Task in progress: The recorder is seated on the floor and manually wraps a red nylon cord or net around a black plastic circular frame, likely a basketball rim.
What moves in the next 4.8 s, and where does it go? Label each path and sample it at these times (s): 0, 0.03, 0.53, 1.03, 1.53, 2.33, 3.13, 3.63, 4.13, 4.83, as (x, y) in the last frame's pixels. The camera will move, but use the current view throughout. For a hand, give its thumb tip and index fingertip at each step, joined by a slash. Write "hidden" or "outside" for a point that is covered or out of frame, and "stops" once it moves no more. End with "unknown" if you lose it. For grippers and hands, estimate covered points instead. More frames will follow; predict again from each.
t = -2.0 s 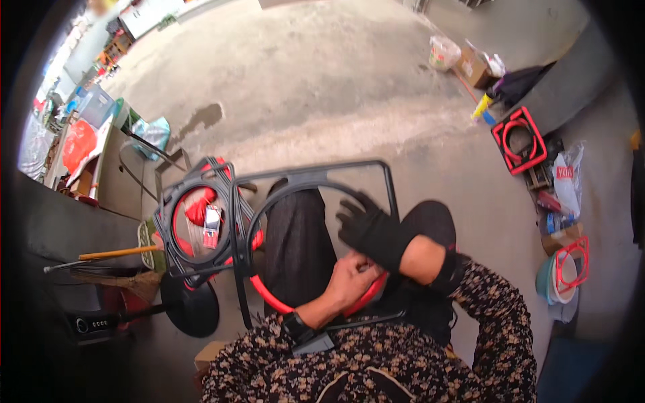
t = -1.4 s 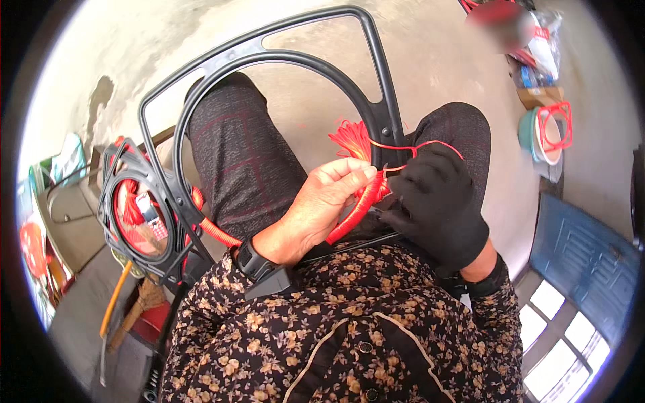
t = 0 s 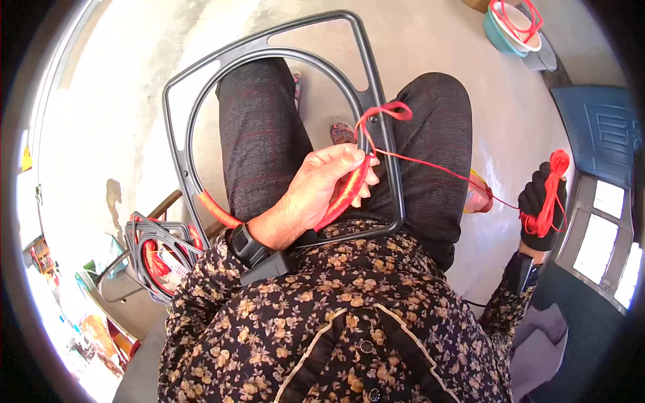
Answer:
black plastic frame with circular ring: (282, 141) (286, 140) (308, 148) (289, 143) (285, 142) (280, 144) (280, 141) (277, 141) (278, 141) (272, 141)
bundle of red nylon cord: (549, 196) (550, 200) (518, 253) (501, 196) (352, 112) (365, 200) (543, 258) (505, 172) (320, 118) (344, 196)
left hand: (354, 151)/(368, 163) (359, 151)/(372, 164) (389, 196)/(398, 211) (364, 165)/(368, 175) (359, 162)/(363, 170) (356, 166)/(360, 175) (353, 160)/(359, 168) (350, 162)/(352, 167) stops
right hand: (562, 178)/(543, 166) (563, 182)/(545, 169) (519, 249)/(526, 248) (505, 191)/(516, 179) (380, 122)/(371, 99) (372, 204)/(370, 175) (559, 244)/(549, 228) (510, 174)/(519, 150) (334, 134)/(321, 117) (358, 205)/(356, 181)

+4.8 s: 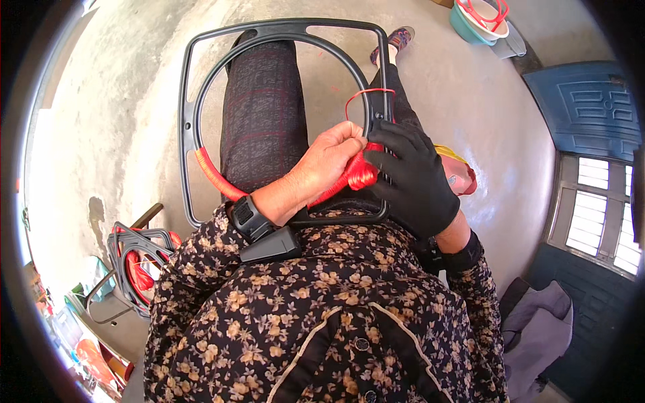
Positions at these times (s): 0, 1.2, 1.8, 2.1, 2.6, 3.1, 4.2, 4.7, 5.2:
black plastic frame with circular ring: (285, 123) (274, 126) (276, 129) (275, 130) (274, 129) (275, 126) (270, 132) (270, 129) (275, 128)
bundle of red nylon cord: (363, 171) (514, 212) (313, 93) (326, 107) (352, 138) (368, 167) (537, 191) (515, 156) (362, 67)
left hand: (362, 140)/(365, 145) (354, 136)/(357, 148) (355, 144)/(355, 151) (356, 148)/(356, 151) (354, 141)/(361, 146) (351, 135)/(357, 140) (347, 144)/(357, 160) (344, 136)/(350, 146) (357, 143)/(362, 153)
right hand: (376, 180)/(374, 155) (523, 200)/(519, 201) (349, 97)/(338, 85) (333, 121)/(321, 107) (377, 179)/(378, 150) (382, 191)/(385, 171) (552, 165)/(534, 155) (529, 131)/(514, 122) (382, 55)/(388, 35)

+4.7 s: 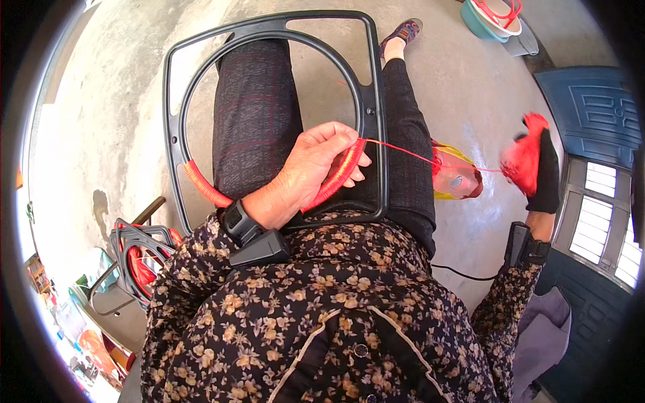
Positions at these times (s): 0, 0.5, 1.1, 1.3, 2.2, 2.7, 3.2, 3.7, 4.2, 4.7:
black plastic frame with circular ring: (274, 123) (278, 122) (275, 122) (274, 116) (272, 109) (299, 95) (357, 97) (319, 68) (323, 75) (289, 54)
bundle of red nylon cord: (525, 156) (370, 59) (333, 125) (335, 131) (343, 155) (363, 142) (369, 152) (376, 164) (381, 170) (367, 157)
left hand: (351, 131)/(357, 142) (364, 139)/(369, 149) (361, 137)/(368, 152) (356, 131)/(362, 144) (182, 154)/(187, 166) (217, 169)/(221, 176) (273, 166)/(276, 173) (301, 117)/(307, 112) (409, 103)/(397, 112) (325, 16)/(330, 30)
right hand: (540, 132)/(524, 122) (391, 47)/(398, 26) (387, 150)/(379, 132) (385, 152)/(376, 136) (358, 109)/(350, 113) (379, 111)/(372, 109) (415, 128)/(410, 128) (404, 135)/(406, 121) (409, 130)/(405, 129) (376, 173)/(382, 149)

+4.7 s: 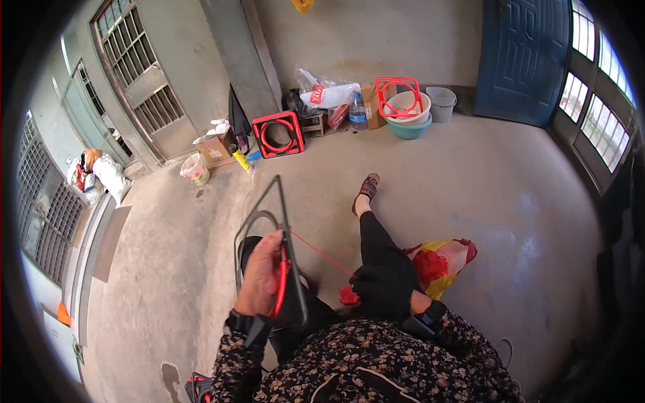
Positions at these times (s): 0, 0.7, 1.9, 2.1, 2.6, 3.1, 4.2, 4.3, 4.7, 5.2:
black plastic frame with circular ring: (270, 257) (258, 283) (300, 284) (300, 286) (284, 288) (289, 287) (288, 287) (288, 287) (288, 287) (296, 286)
bundle of red nylon cord: (350, 295) (437, 289) (349, 284) (360, 285) (437, 293) (427, 282) (387, 269) (414, 275) (441, 301) (324, 267)
left hand: (277, 230)/(284, 236) (280, 269)/(288, 267) (344, 302)/(349, 295) (346, 305)/(352, 299) (330, 290)/(329, 293) (332, 289)/(334, 293) (332, 292)/(334, 300) (331, 291)/(333, 298) (328, 289)/(332, 292) (338, 293)/(343, 296)
right hand: (363, 302)/(356, 285) (440, 274)/(432, 275) (354, 275)/(345, 272) (349, 249)/(334, 256) (450, 250)/(425, 265) (427, 256)/(420, 255) (409, 236)/(389, 243) (425, 241)/(406, 249) (442, 274)/(432, 278) (354, 265)/(351, 257)

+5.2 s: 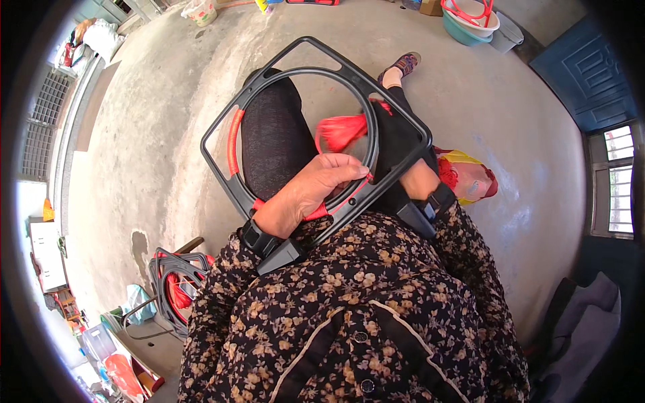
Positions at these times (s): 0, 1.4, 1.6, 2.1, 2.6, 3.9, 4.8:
bundle of red nylon cord: (346, 129) (448, 208) (419, 166) (384, 163) (394, 140) (374, 133) (387, 144)
left hand: (363, 168)/(367, 174) (357, 156)/(357, 163) (358, 160)/(359, 168) (360, 162)/(364, 169) (360, 161)/(362, 170) (361, 159)/(364, 168) (355, 155)/(362, 162)
right hand: (383, 139)/(381, 128) (458, 183)/(443, 179) (424, 140)/(423, 133) (384, 167)/(376, 154) (437, 172)/(419, 157) (418, 193)/(412, 187) (417, 162)/(410, 150)

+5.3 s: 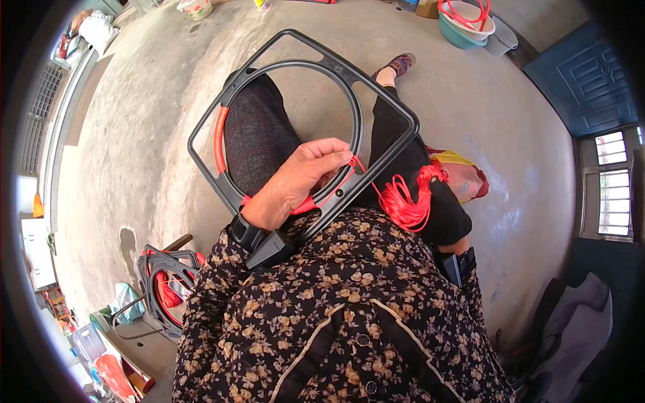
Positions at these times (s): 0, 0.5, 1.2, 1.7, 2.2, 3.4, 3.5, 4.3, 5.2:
bundle of red nylon cord: (411, 199) (431, 160) (428, 173) (417, 174) (410, 173) stops
right hand: (418, 193)/(410, 176) (459, 153)/(445, 150) (448, 149)/(440, 143) (421, 152)/(418, 145) (410, 150)/(406, 144) (408, 161)/(401, 152) (408, 161)/(401, 152) (413, 154)/(405, 151) (411, 151)/(403, 149)

